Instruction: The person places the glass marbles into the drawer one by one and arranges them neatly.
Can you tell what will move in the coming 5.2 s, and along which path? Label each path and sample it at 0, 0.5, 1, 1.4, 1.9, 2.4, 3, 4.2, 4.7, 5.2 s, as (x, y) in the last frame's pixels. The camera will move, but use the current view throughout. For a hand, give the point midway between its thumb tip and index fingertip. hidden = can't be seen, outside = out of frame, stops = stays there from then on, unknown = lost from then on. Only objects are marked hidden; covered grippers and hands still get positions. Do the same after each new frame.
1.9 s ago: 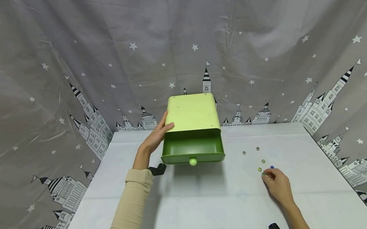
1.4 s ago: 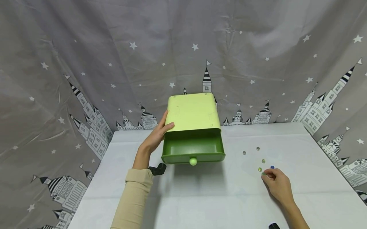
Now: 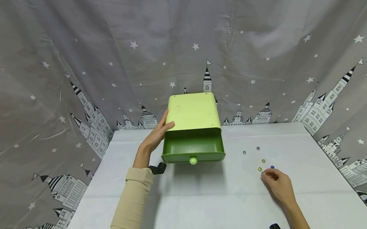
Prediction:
teal-green glass marble: (263, 173) (264, 169) (264, 164) (260, 161) (247, 152) (234, 148) (218, 140) hidden hidden hidden
right hand: (255, 173) (256, 168) (257, 164) (253, 162) (240, 155) (227, 149) (210, 142) (206, 142) (212, 143) (221, 147)

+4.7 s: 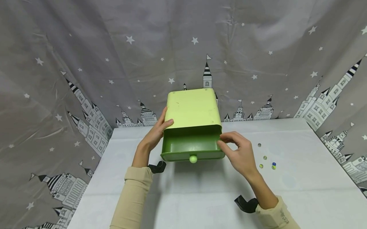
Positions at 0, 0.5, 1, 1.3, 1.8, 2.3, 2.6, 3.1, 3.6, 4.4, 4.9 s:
right hand: (212, 141) (221, 145) (232, 153) (239, 156) (245, 161) (250, 161) (253, 161) (254, 165) stops

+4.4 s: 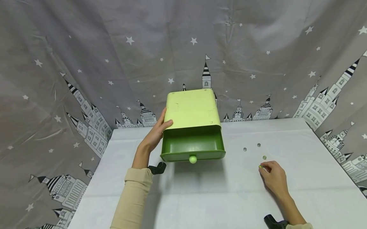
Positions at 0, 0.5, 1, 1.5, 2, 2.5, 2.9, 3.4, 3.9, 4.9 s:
lime-green glass marble: (260, 167) (260, 167) (260, 166) (260, 166) (257, 163) (254, 160) (251, 158) (243, 153) (231, 142) (211, 137)
right hand: (254, 167) (253, 167) (253, 166) (252, 166) (250, 163) (247, 160) (244, 159) (235, 154) (224, 144) (202, 139)

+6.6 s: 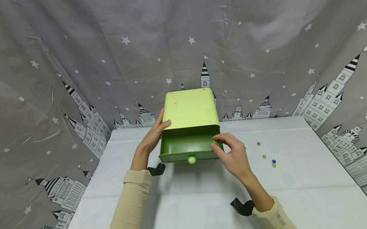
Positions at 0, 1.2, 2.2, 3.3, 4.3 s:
right hand: (205, 143) (239, 149) (266, 157) (267, 163) (266, 165)

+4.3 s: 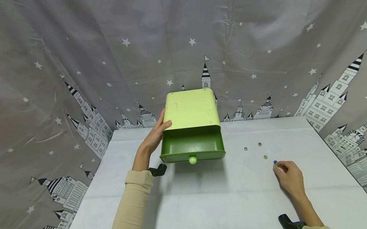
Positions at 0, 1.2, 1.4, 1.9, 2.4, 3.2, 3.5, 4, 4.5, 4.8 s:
yellow glass marble: (275, 165) (275, 166) (275, 166) (275, 165) (275, 165) (266, 161) (262, 162) (257, 161) (254, 160) (251, 160)
right hand: (268, 166) (268, 166) (268, 166) (269, 165) (268, 164) (259, 162) (255, 162) (249, 162) (246, 161) (242, 161)

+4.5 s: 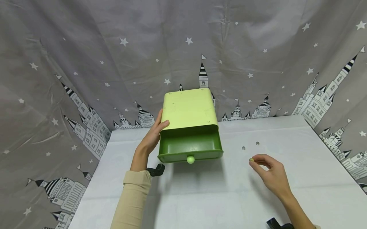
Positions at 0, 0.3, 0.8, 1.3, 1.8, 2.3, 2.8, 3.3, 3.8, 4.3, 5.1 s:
yellow glass marble: (251, 160) (248, 160) (228, 148) (217, 143) (211, 144) hidden hidden hidden hidden hidden hidden
right hand: (243, 160) (240, 161) (221, 151) (209, 145) (203, 145) (201, 145) (202, 146) (208, 145) (223, 146) (236, 149) (259, 155)

